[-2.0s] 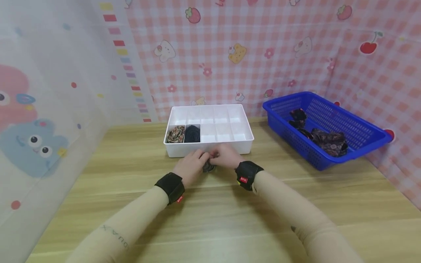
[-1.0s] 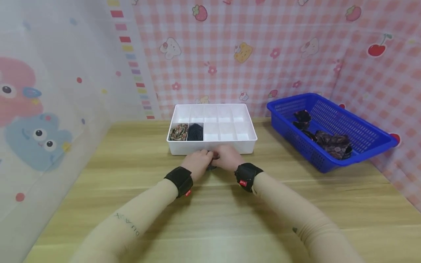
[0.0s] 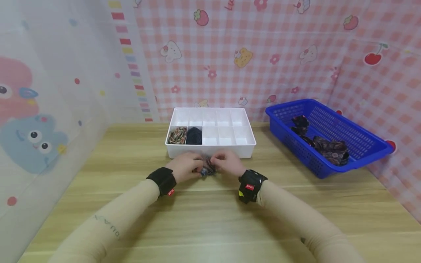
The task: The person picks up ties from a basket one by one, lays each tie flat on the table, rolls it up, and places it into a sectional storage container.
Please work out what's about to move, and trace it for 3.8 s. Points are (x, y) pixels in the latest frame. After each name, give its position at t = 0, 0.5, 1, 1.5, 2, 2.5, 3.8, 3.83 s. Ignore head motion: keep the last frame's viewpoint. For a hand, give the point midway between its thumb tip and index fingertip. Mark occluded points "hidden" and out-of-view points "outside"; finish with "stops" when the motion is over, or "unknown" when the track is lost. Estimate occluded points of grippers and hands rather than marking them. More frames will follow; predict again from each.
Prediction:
gray patterned tie: (207, 167) (210, 177) (200, 181) (196, 185) (203, 186) (210, 182) (211, 131) (211, 131)
left hand: (199, 173) (204, 181) (198, 180) (199, 183) (207, 183) (211, 176) (221, 130) unknown
right hand: (211, 162) (211, 178) (203, 181) (197, 185) (206, 188) (224, 169) (244, 153) unknown

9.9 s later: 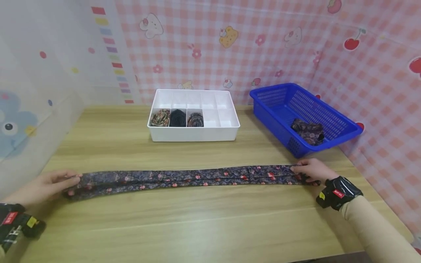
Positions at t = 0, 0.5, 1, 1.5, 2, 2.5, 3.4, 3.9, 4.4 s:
dark tie with red flowers: (191, 178) (200, 174) (202, 175) (198, 175) (216, 175) (218, 174) (228, 175) (232, 174) (231, 174)
left hand: (87, 179) (98, 169) (91, 168) (97, 158) (115, 164) (119, 174) (134, 164) (134, 176) (139, 164)
right hand: (289, 169) (294, 169) (296, 167) (165, 161) (122, 169) (123, 168) (136, 169) (146, 166) (148, 165)

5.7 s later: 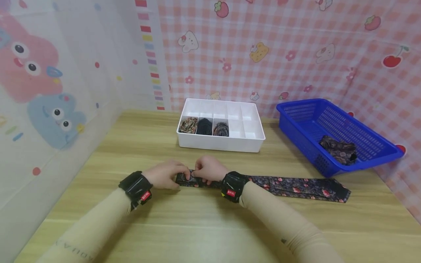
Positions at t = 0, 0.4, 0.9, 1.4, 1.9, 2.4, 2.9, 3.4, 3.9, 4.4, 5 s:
dark tie with red flowers: (260, 183) (259, 182) (268, 184) (271, 184) (261, 181) (214, 178) (216, 179) (200, 174) (213, 174) (219, 174) (201, 166)
left hand: (184, 181) (184, 168) (201, 165) (199, 178) (195, 166) (208, 166) (213, 173) (197, 165) (210, 160) (217, 168) (199, 158)
right hand: (195, 172) (192, 171) (205, 171) (213, 174) (197, 168) (214, 171) (219, 172) (203, 169) (214, 168) (219, 169) (207, 165)

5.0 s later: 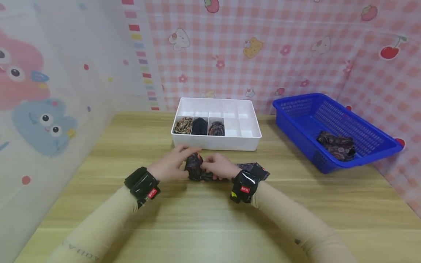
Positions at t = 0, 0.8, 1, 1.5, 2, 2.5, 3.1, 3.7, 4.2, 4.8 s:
dark tie with red flowers: (196, 167) (225, 173) (219, 171) (193, 167) (210, 168) (224, 170) (223, 170) (224, 177) (223, 176) (218, 166)
left hand: (194, 160) (224, 160) (217, 157) (187, 157) (205, 150) (222, 160) (222, 159) (224, 166) (226, 167) (225, 157)
right hand: (202, 166) (225, 165) (223, 163) (201, 163) (213, 159) (230, 161) (233, 166) (233, 171) (230, 164) (231, 159)

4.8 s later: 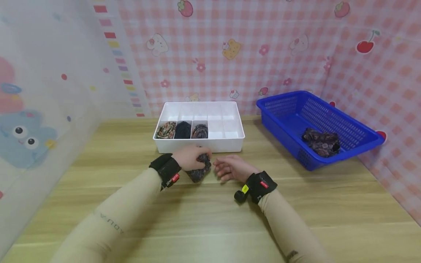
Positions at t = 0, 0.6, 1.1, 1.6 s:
dark tie with red flowers: (199, 169) (220, 131) (219, 125) (216, 131)
left hand: (208, 159) (221, 122) (225, 126) (150, 125)
right hand: (214, 161) (225, 153) stops

